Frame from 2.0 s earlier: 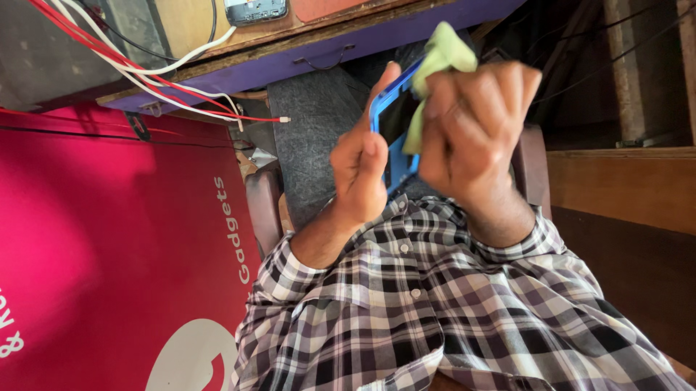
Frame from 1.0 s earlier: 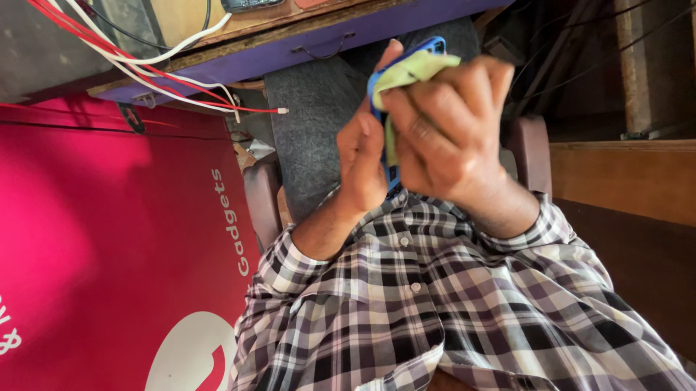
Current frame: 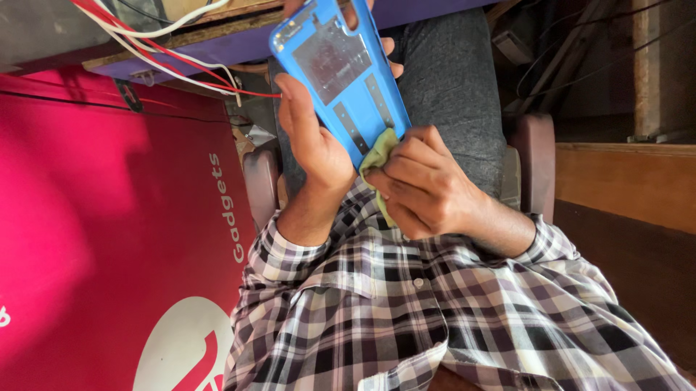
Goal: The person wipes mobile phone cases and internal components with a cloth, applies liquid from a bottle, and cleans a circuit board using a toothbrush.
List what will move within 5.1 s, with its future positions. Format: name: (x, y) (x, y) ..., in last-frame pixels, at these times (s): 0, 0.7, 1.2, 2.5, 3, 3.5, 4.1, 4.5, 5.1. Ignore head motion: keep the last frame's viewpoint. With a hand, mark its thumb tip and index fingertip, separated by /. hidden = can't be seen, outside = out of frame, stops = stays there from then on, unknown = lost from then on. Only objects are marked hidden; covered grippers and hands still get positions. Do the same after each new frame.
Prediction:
blue phone back cover with printed photo: (341, 78) (403, 96) (392, 98) (397, 95) (400, 98) (302, 80) (381, 88) (366, 84) (410, 108)
light green cloth: (378, 161) (442, 55) (431, 77) (436, 61) (453, 23) (389, 106) (395, 114) (381, 106) (433, 81)
left hand: (273, 89)/(332, 34) (371, 119)/(389, 59) (363, 110)/(397, 68) (380, 116)/(393, 54) (372, 115)/(390, 56) (238, 101)/(258, 21) (339, 114)/(367, 48) (319, 105)/(347, 38) (384, 138)/(416, 70)
right hand: (393, 198)/(372, 173) (436, 87)/(429, 42) (419, 106)/(409, 73) (426, 101)/(414, 63) (443, 66)/(426, 29) (393, 145)/(372, 120) (387, 157)/(380, 144) (378, 149)/(363, 139) (397, 111)/(415, 101)

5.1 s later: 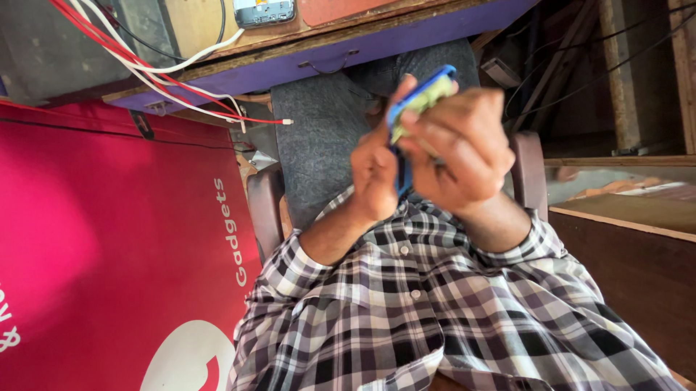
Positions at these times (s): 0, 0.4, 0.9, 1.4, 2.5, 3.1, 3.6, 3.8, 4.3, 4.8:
blue phone back cover with printed photo: (405, 125) (372, 113) (327, 106) (413, 136) (338, 110) (310, 102) (316, 131) (319, 136) (332, 112) (345, 108)
light green cloth: (424, 100) (415, 75) (375, 156) (445, 107) (404, 132) (479, 138) (453, 138) (448, 139) (378, 160) (387, 191)
left hand: (380, 153)/(409, 90) (349, 143)/(363, 81) (284, 147)/(275, 62) (385, 158)/(424, 123) (306, 142)/(345, 74) (232, 141)/(261, 43) (269, 210)/(271, 90) (273, 219)/(284, 97) (294, 158)/(309, 50) (306, 146)/(321, 47)
right hand: (392, 128)/(407, 118) (411, 101)/(413, 96) (374, 185)/(371, 175) (427, 112)/(438, 107) (406, 149)/(400, 146) (509, 117)/(492, 122) (474, 114)/(463, 121) (468, 115)/(460, 124) (364, 181)/(378, 169) (372, 197)/(384, 185)

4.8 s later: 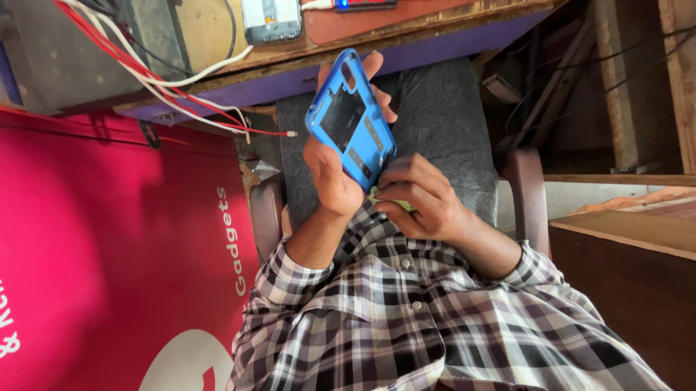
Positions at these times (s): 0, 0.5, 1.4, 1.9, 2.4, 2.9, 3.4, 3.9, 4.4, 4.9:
blue phone back cover with printed photo: (352, 122) (371, 110) (403, 114) (426, 122) (424, 121) (419, 114) (342, 104) (373, 118) (460, 133) (451, 133)
light green cloth: (389, 201) (449, 127) (395, 98) (423, 88) (438, 69) (440, 74) (408, 127) (477, 112) (521, 90) (535, 66)
left hand: (316, 155)/(332, 66) (402, 123)/(348, 48) (354, 122)/(403, 73) (411, 158)/(438, 91) (439, 148)/(419, 102) (432, 124)/(413, 108) (332, 102)/(292, 85) (338, 121)/(303, 90) (452, 149)/(454, 132) (446, 148)/(443, 128)
right hand: (375, 206)/(388, 194) (447, 143)/(469, 127) (397, 159)/(390, 118) (424, 139)/(440, 84) (432, 109)/(454, 72) (465, 90)/(459, 60) (431, 138)/(420, 112) (467, 112)/(480, 70) (538, 110)/(532, 66) (544, 101)/(582, 68)

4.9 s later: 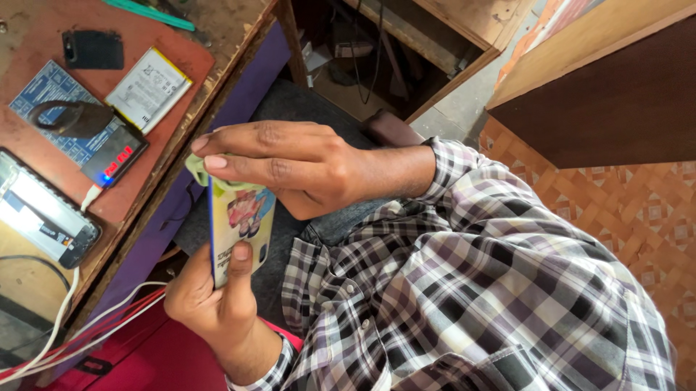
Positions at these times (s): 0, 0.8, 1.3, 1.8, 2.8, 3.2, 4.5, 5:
blue phone back cover with printed photo: (239, 223) (163, 241) (67, 310) (30, 301) outside outside (178, 312) (216, 302)
light green cloth: (202, 171) (176, 211) (206, 263) (161, 273) (205, 237) (213, 232) hidden hidden
left hand: (244, 239)/(232, 223) (199, 249)/(136, 231) (103, 298)/(49, 293) (41, 357)/(50, 253) (87, 365)/(81, 261) (146, 336)/(113, 246) (271, 279)/(225, 234) (292, 278)/(237, 246)
right hand: (258, 160)/(217, 161) (245, 235)/(198, 226) (257, 251)/(222, 256) (223, 290)/(189, 293) (235, 239)/(196, 248) (232, 241)/(205, 243) unknown

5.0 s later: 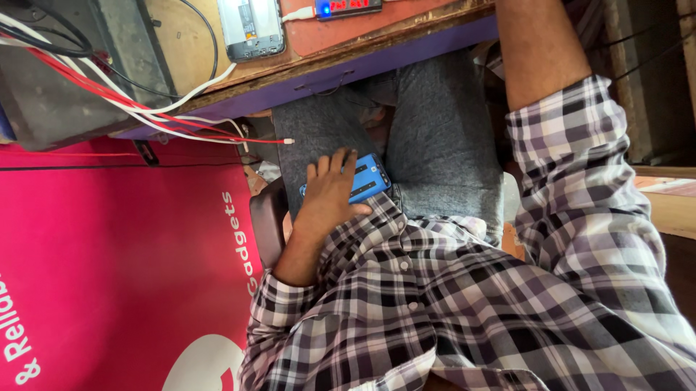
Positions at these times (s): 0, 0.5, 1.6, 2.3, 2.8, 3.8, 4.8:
light green cloth: hidden (498, 24) (468, 142) (469, 87) (440, 131) (431, 125) (452, 131)
small black phone board cover: hidden hidden (399, 130) (406, 141) (421, 162) (416, 156) (417, 149)
left hand: (368, 213)/(352, 153) (395, 162)/(374, 122) (390, 166)/(407, 93) (372, 132)/(423, 129) (406, 145)/(425, 180) (390, 134)/(432, 164) (390, 134)/(428, 164)

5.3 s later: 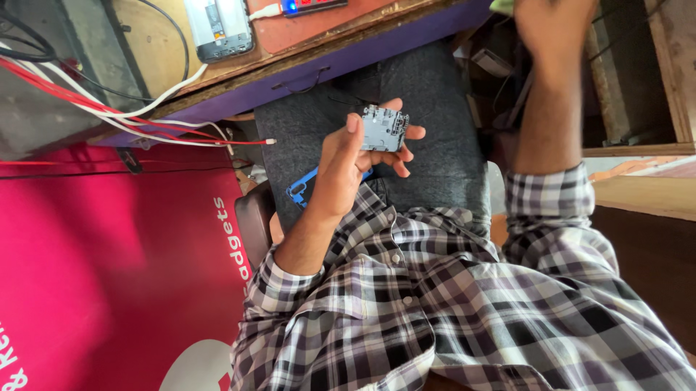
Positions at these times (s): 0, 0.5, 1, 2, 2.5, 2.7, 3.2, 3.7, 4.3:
light green cloth: (467, 67) (502, 16) (561, 130) (546, 145) (574, 140) (582, 131) (575, 57) (552, 46) (523, 31)
small black phone board cover: (383, 128) (373, 125) (380, 123) (363, 111) (368, 112) (366, 112) (364, 109) (374, 117) (383, 120)
stained squeeze bottle with nozzle: hidden hidden (487, 127) (479, 141) (501, 133) (510, 127) (596, 12) hidden hidden
left hand: (350, 119)/(396, 102) (334, 112)/(387, 94) (343, 115)/(388, 84) (321, 115)/(358, 73) (323, 115)/(368, 83) (324, 115)/(359, 73) (322, 112)/(351, 63) (336, 121)/(369, 72) (347, 127)/(380, 79)

